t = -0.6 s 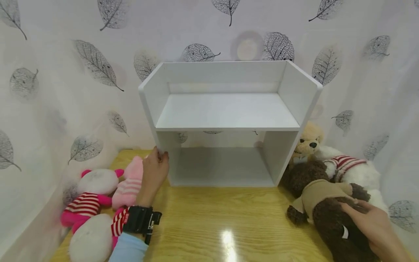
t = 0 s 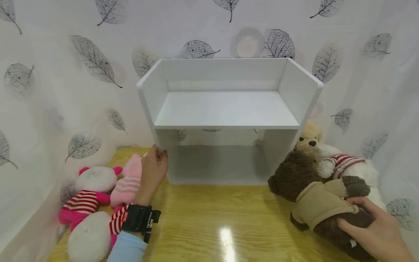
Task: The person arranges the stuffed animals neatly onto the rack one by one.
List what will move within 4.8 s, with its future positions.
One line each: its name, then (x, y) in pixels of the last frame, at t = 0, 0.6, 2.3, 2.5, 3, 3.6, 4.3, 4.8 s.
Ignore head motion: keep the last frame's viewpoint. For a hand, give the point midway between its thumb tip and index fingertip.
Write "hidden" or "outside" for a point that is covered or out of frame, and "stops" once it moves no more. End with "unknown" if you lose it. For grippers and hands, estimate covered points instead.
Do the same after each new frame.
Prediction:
dark brown teddy bear in tan shirt: (321, 202) (300, 195) (306, 221) (305, 221) (305, 219) (285, 210) (262, 191) (244, 179)
right hand: (338, 209) (312, 219) (312, 223) (311, 223) (311, 220) (291, 208) (263, 181) (244, 171)

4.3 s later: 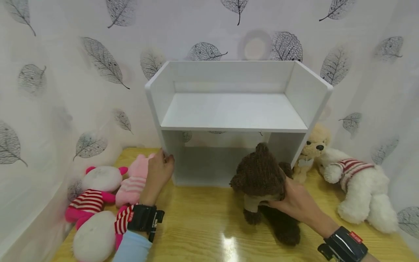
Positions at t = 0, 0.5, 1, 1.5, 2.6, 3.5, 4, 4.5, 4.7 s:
dark brown teddy bear in tan shirt: (268, 195) (249, 182) (234, 175) (222, 171) (208, 164) (202, 158) stops
right hand: (269, 185) (250, 174) (236, 165) (225, 160) (215, 152) (208, 148) stops

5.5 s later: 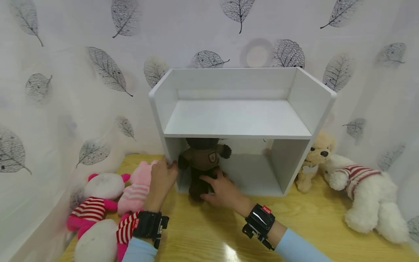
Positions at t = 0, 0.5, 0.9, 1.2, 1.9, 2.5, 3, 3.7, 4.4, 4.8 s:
right hand: (200, 187) (198, 201) (199, 200) (198, 196) (195, 190) (195, 189) (204, 192) (231, 200) (290, 188) (352, 172)

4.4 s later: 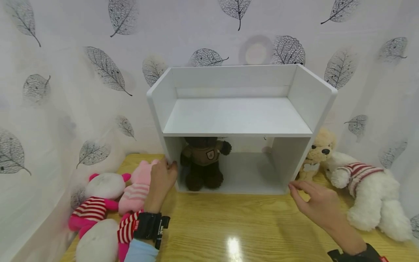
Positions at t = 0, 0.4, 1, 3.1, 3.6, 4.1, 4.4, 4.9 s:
white teddy bear in red-striped sweater: (367, 181) (367, 181) (365, 181) (340, 194) (332, 193) stops
right hand: (291, 186) (353, 171) (372, 188) (361, 186) (332, 186) (327, 190) stops

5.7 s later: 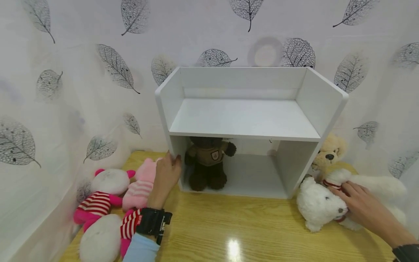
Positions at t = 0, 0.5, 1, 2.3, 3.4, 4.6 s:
white teddy bear in red-striped sweater: (340, 199) (341, 205) (328, 212) (299, 209) (271, 190) (258, 165)
right hand: (335, 199) (341, 202) (324, 207) (297, 207) (269, 185) (259, 156)

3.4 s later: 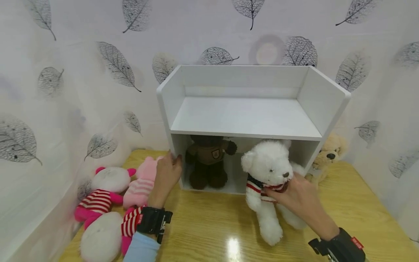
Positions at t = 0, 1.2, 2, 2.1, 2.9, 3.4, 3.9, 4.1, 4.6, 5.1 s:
white teddy bear in red-striped sweater: (272, 189) (259, 164) (256, 157) (254, 157) (242, 158) (245, 158) (246, 159) (246, 159) (240, 158) (238, 158)
right hand: (270, 183) (260, 155) (260, 143) (258, 142) (244, 146) (248, 153) (240, 170) (238, 166) (233, 165) (233, 163)

